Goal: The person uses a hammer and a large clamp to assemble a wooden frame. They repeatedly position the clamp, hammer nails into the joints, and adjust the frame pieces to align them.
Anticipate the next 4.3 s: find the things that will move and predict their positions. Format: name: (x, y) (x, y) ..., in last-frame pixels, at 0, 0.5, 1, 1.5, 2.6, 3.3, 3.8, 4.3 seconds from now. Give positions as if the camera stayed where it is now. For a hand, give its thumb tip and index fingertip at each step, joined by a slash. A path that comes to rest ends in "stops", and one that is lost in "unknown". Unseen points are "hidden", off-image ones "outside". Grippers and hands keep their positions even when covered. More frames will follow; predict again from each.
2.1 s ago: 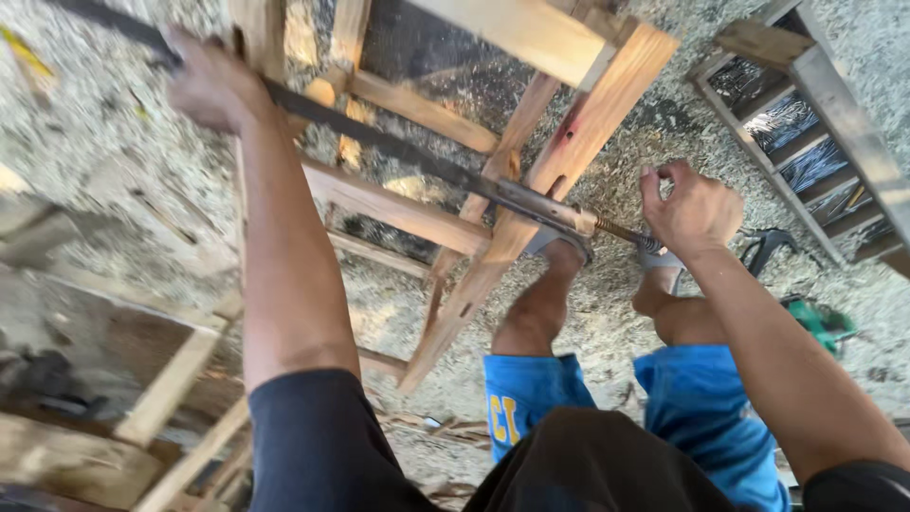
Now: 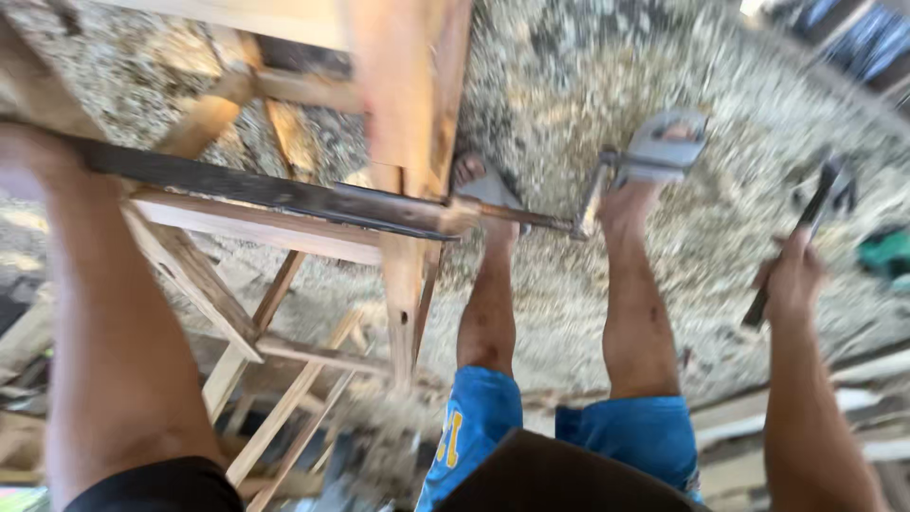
long metal bar clamp: hidden (257, 165) (120, 164) (99, 154) (90, 149) (86, 150) (137, 161) (109, 161)
claw hammer with black handle: (806, 225) (454, 337) outside outside outside outside outside (100, 243)
right hand: (791, 222)/(771, 237) (604, 357)/(567, 342) (214, 110)/(175, 143) (280, 158)/(263, 188) (43, 53)/(12, 84) (174, 177)/(151, 196) (242, 176)/(224, 182) (309, 297)/(334, 291)

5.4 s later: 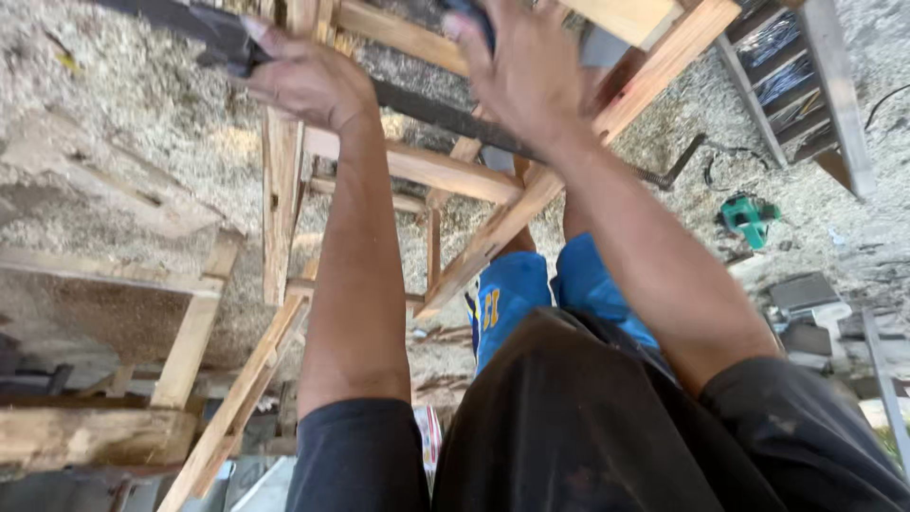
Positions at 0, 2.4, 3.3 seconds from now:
long metal bar clamp: (419, 108) (588, 174) (588, 174)
claw hammer with black handle: (472, 21) (721, 209) (724, 235)
left hand: (257, 25)/(261, 59) (728, 110)/(720, 115) (672, 249)/(674, 240)
right hand: (451, 34)/(481, 25) (717, 208)/(703, 216) (681, 255)/(683, 255)

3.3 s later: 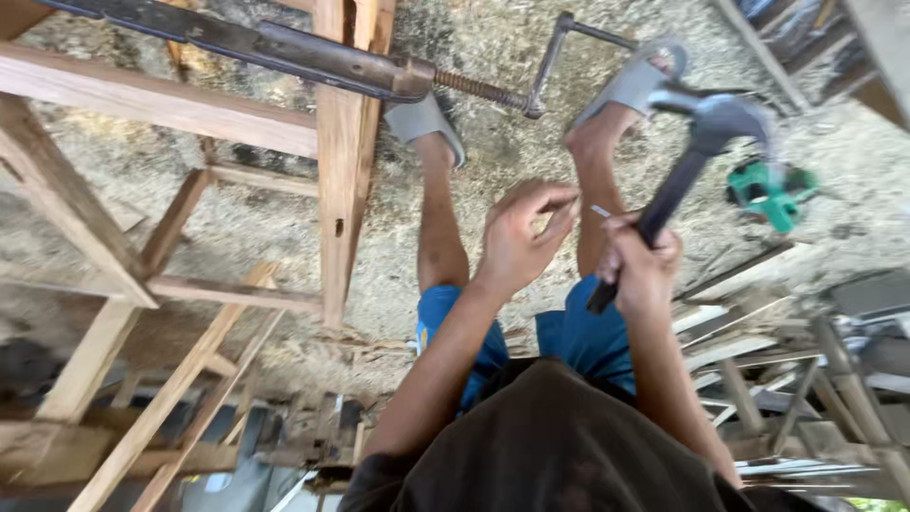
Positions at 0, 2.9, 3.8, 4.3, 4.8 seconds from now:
claw hammer with black handle: (673, 189) (615, 15) outside outside outside
left hand: (577, 210)/(579, 197) outside outside outside outside
right hand: (615, 225)/(616, 225) (487, 30)/(500, 16) outside/(518, 29) outside outside

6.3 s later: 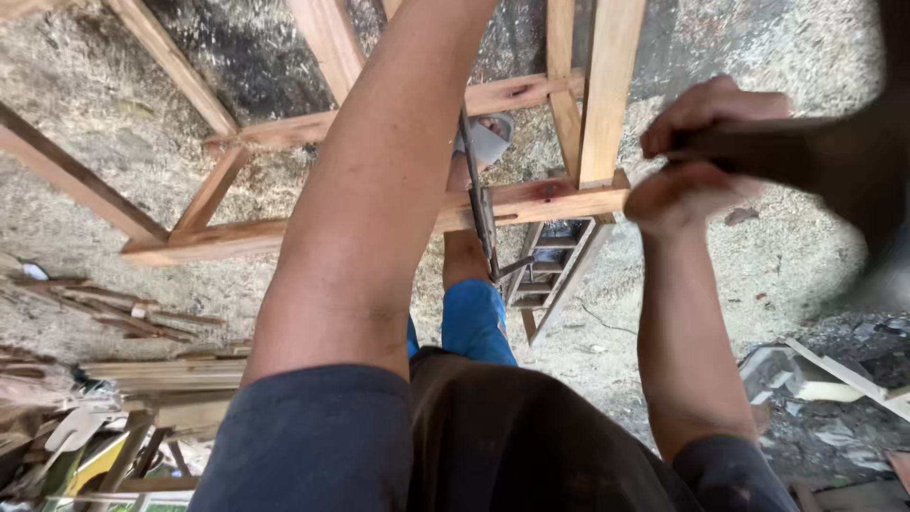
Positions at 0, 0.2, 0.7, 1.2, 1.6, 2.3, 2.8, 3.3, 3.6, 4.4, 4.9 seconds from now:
claw hammer with black handle: (775, 154) (709, 157) (602, 163) (506, 323) (437, 347) (469, 342) (468, 344) (463, 334) (442, 311) (420, 322) (460, 326)
small metal nail: hidden hidden hidden hidden hidden hidden hidden hidden (434, 297) (370, 228) (394, 209)
left hand: (574, 104)/(595, 71) (578, 105)/(598, 68) (575, 125)/(597, 88) (511, 275)/(515, 260) (396, 296)/(393, 291) unknown
right hand: (716, 93)/(672, 101) (705, 30)/(660, 57) (637, 56)/(608, 91) (488, 331)/(463, 339) (438, 345)/(421, 353) (468, 344)/(457, 352) (466, 346)/(457, 353) (459, 333)/(450, 341) (440, 309)/(429, 319) (411, 329)/(402, 345) (445, 344)/(444, 357)

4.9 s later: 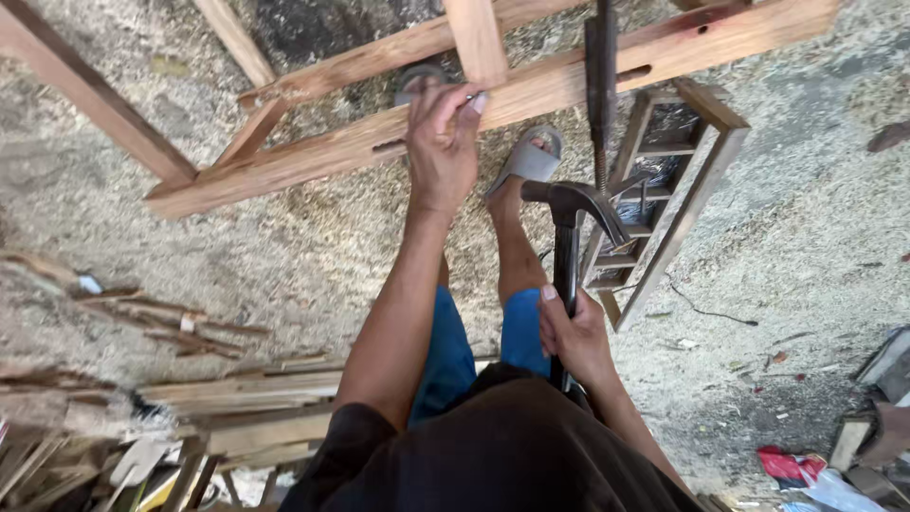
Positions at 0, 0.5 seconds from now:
claw hammer with black handle: (566, 263) (586, 229)
right hand: (548, 288)/(547, 308) (563, 257)/(565, 276)

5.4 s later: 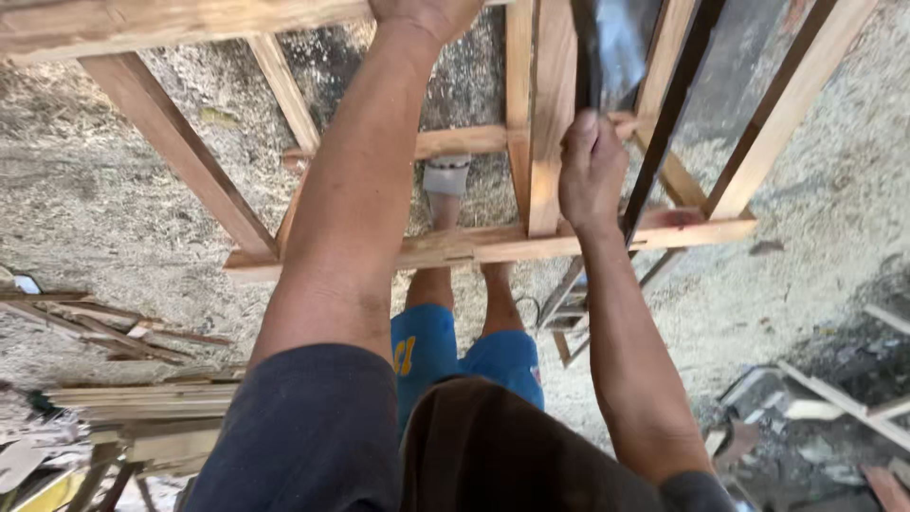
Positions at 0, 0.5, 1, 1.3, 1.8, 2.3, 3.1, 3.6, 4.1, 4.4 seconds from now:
long metal bar clamp: (668, 121) (668, 121) (668, 121) (668, 121) (585, 211) (602, 230) (616, 259) (408, 314) (286, 299) (286, 303)
claw hammer with black handle: (594, 78) (573, 209) (507, 300) (573, 290) (546, 231) stops
right hand: (585, 135)/(576, 154) (556, 247)/(547, 274) (513, 326)/(524, 328) (576, 314)/(592, 303) (564, 304)/(579, 309) (573, 278)/(569, 275) (563, 256)/(580, 245) (410, 291)/(425, 277) (330, 276)/(352, 259) (343, 269)/(366, 250)

